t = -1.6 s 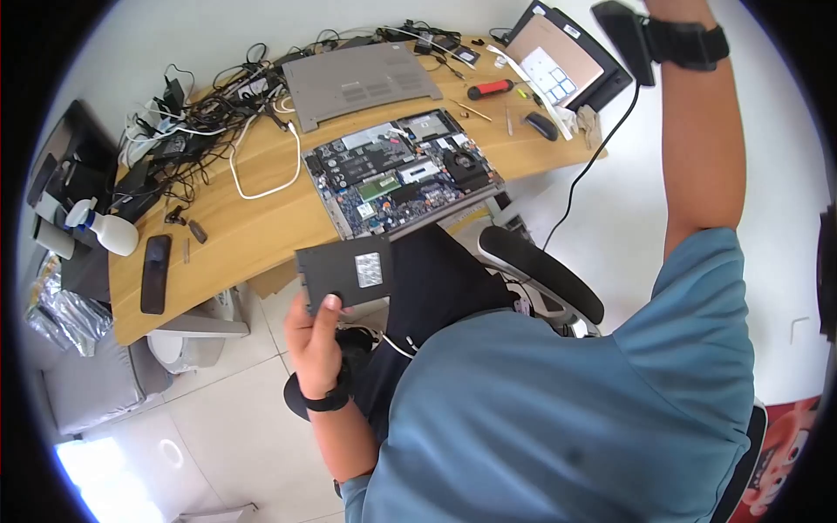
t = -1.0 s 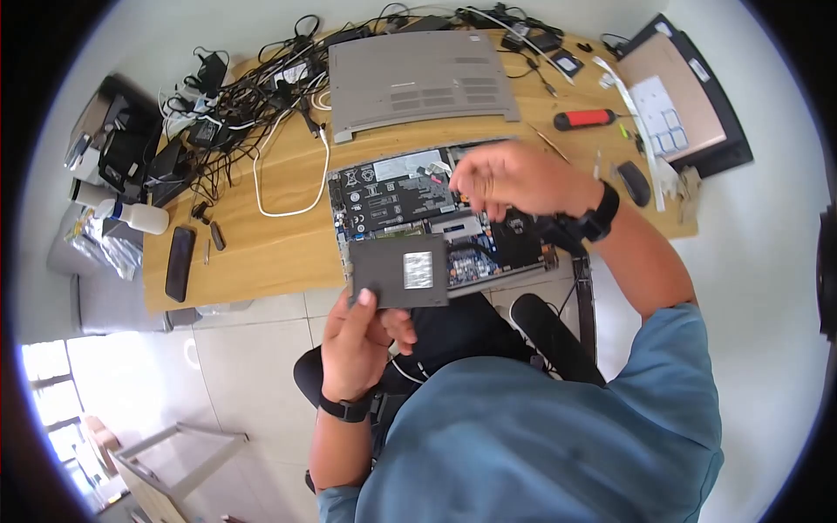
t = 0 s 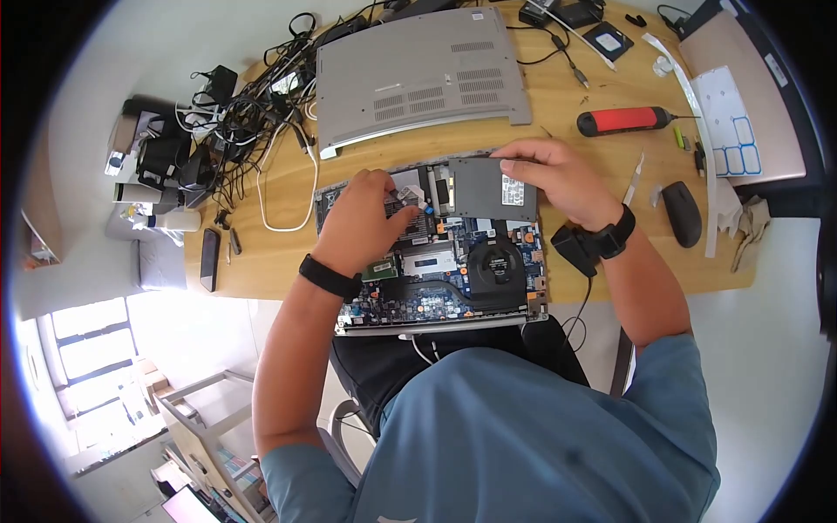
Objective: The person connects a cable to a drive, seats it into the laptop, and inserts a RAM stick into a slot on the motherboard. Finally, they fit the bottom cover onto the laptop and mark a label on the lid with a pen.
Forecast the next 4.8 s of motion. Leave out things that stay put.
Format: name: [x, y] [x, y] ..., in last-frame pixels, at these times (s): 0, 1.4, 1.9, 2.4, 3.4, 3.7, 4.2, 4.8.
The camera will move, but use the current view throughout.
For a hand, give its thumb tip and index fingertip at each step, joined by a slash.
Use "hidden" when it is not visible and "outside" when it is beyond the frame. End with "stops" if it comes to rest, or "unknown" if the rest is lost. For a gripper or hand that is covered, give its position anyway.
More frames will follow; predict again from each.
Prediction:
dark 2.5-inch SSD with white label: [493, 188] [497, 202] [536, 131] [526, 139] [522, 158] [497, 206] [483, 211] [481, 213]
thin black drive mounting bracket: hidden hidden [506, 181] [507, 184] [503, 232] [484, 252] [476, 254] [482, 260]
white SATA ribbon cable with blue tab: [416, 197] [393, 228] [391, 226] [393, 223] [398, 216] stops
left hand: [410, 212]/[386, 189] [380, 246]/[373, 215] [382, 244]/[378, 209] [452, 222]/[450, 205] [443, 251]/[440, 238] [454, 260]/[445, 249] [455, 260]/[440, 236] [453, 259]/[441, 245]
right hand: [505, 168]/[493, 165] [506, 179]/[493, 174] [565, 110]/[553, 105] [553, 117]/[539, 113] [555, 145]/[541, 140] [526, 181]/[512, 181] [517, 195]/[504, 186] [507, 203]/[484, 170]

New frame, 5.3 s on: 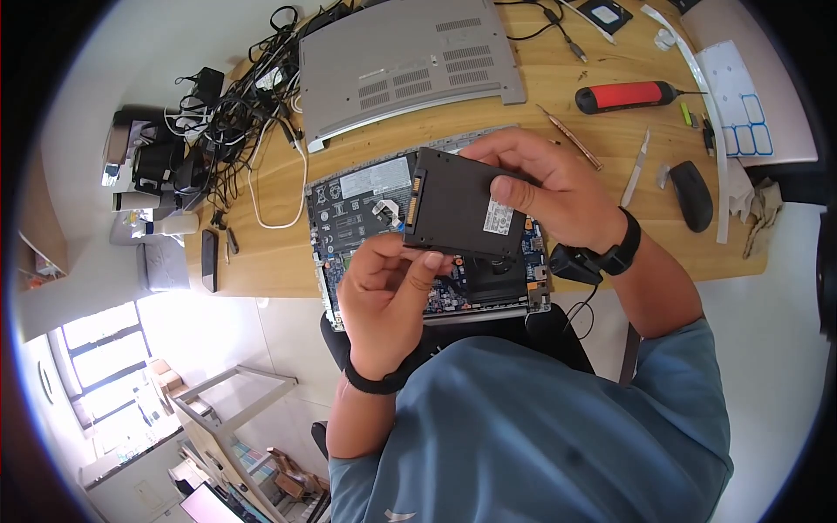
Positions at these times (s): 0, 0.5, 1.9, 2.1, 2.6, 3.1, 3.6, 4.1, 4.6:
dark 2.5-inch SSD with white label: [468, 205] [465, 201] [457, 208] [457, 214] [451, 222] [413, 216] [432, 212] [441, 232] [442, 253]
thin black drive mounting bracket: [471, 258] [467, 249] [459, 252] [457, 177] [476, 174] [459, 154] [495, 204] [500, 220] [503, 234]
left hand: [434, 256]/[420, 244] [436, 253]/[423, 248] [422, 251]/[413, 228] [423, 252]/[408, 215] [409, 251]/[404, 234] [380, 246]/[382, 235] [398, 247]/[362, 205] [437, 287]/[362, 196] [444, 310]/[381, 217]
right hand: [494, 186]/[464, 157] [493, 182]/[464, 153] [485, 208]/[463, 170] [486, 212]/[463, 174] [503, 214]/[473, 157] [502, 213]/[477, 138] [492, 254]/[464, 152] [497, 268]/[468, 177] [505, 286]/[468, 193]

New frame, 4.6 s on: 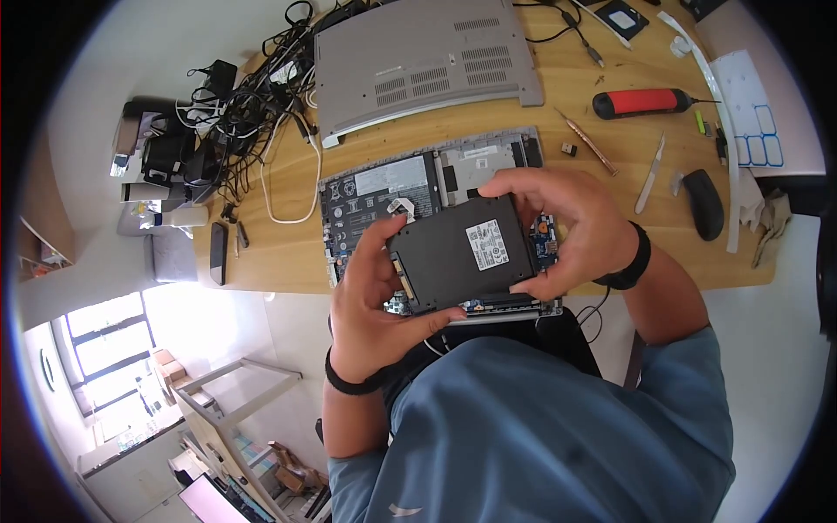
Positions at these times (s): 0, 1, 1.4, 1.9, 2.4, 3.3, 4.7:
thin black drive mounting bracket: [522, 237] [484, 193] [481, 199] [468, 213] [447, 222] [458, 227] [455, 226]
left hand: [459, 312]/[399, 215] [456, 303]/[397, 226] [452, 302]/[401, 227] [452, 303]/[409, 236] [450, 304]/[391, 230] [459, 321]/[401, 240] [460, 313]/[422, 240]
right hand: [521, 289]/[488, 194] [527, 193]/[498, 177] [522, 196]/[497, 184] [515, 206]/[495, 201] [516, 243]/[489, 210] [514, 246]/[498, 216] [508, 260]/[480, 216]

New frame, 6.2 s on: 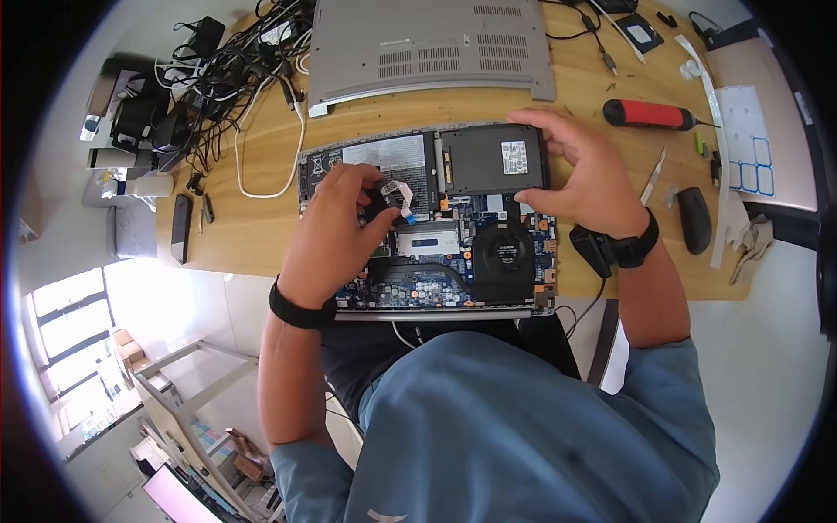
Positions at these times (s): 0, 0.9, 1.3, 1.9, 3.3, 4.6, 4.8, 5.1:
dark 2.5-inch SSD with white label: [493, 158] [480, 207] [478, 206] [496, 246] [499, 148] [485, 156] stops
thin black drive mounting bracket: [544, 156] [542, 198] [540, 199] [562, 226] [551, 153] [537, 161] [540, 164] [543, 168]
white SATA ribbon cable with blue tab: [398, 195] [428, 237] [432, 238] [462, 289] [459, 160] [451, 172] stops
left hand: [389, 215]/[375, 181] [416, 255]/[401, 198] [415, 256]/[405, 203] [416, 273]/[418, 249] [391, 202]/[401, 197] [443, 191]/[439, 184] stops
right hand: [528, 194]/[515, 117] [527, 238]/[505, 155] [525, 240]/[503, 159] [527, 277]/[491, 194] [529, 187]/[516, 111] [521, 185]/[493, 128] stops

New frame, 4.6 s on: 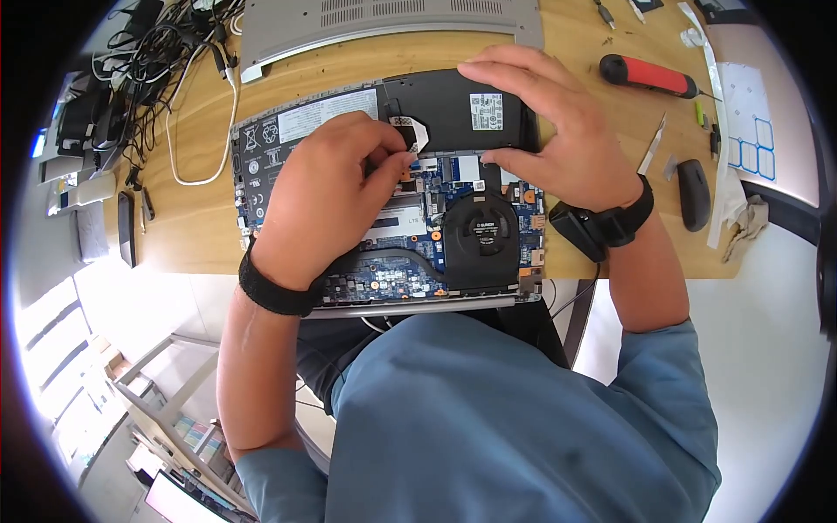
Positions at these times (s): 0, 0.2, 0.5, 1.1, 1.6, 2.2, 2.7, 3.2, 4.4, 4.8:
dark 2.5-inch SSD with white label: [458, 111] [461, 111] [465, 112] [463, 110] [463, 111] [467, 113] [467, 114] [465, 116] [472, 122] [471, 123]
thin black drive mounting bracket: [527, 118] [532, 122] [535, 127] [530, 108] [533, 109] [540, 117] [537, 118] [538, 120] [545, 129] [545, 133]
white SATA ribbon cable with blue tab: [412, 133] [415, 133] [417, 132] [421, 133] [420, 136] [423, 140] stops
left hand: [402, 158]/[397, 150] [402, 158]/[397, 150] [406, 159]/[400, 154] [407, 162]/[401, 155] [408, 161]/[399, 156] [408, 164]/[403, 158] [408, 163]/[403, 158] [408, 163]/[404, 154] [403, 166]/[407, 155] [398, 176]/[416, 153]
right hand: [503, 148]/[469, 74] [502, 147]/[470, 74] [505, 146]/[474, 77] [506, 127]/[490, 67] [509, 130]/[493, 78] [517, 125]/[502, 94] [510, 129]/[498, 92] [508, 132]/[497, 95] [514, 146]/[502, 101] [514, 145]/[502, 101]

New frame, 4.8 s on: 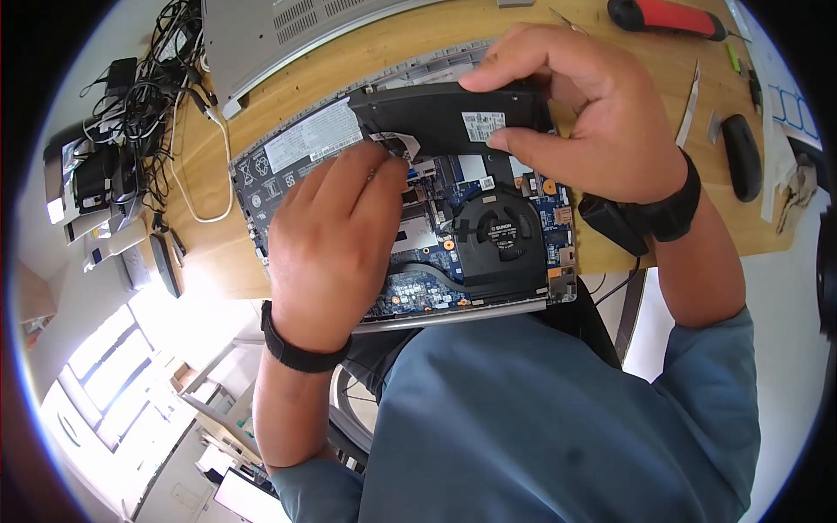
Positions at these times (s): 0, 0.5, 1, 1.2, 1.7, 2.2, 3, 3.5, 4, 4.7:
dark 2.5-inch SSD with white label: [450, 119] [461, 135] [456, 134] [452, 141] [446, 121] [448, 116] [447, 116] [444, 117] [447, 116] [449, 108]
thin black drive mounting bracket: [547, 114] hidden hidden hidden [539, 113] [540, 111] [538, 110] [539, 113] [540, 113] [533, 83]
left hand: [386, 194]/[397, 166] [394, 184]/[408, 155] [386, 188]/[417, 159] [395, 181]/[412, 157] [377, 176]/[376, 164] [382, 171]/[387, 161] [384, 173]/[385, 167] [389, 174]/[388, 167] [386, 175]/[394, 165] [384, 173]/[392, 162]
right hand: [513, 133]/[477, 85] [523, 158]/[503, 94] [512, 146]/[483, 82] [508, 144]/[481, 78] [509, 143]/[480, 91] [511, 149]/[484, 96] [510, 144]/[481, 83] [513, 145]/[478, 82] [513, 141]/[481, 85] [504, 114]/[473, 55]

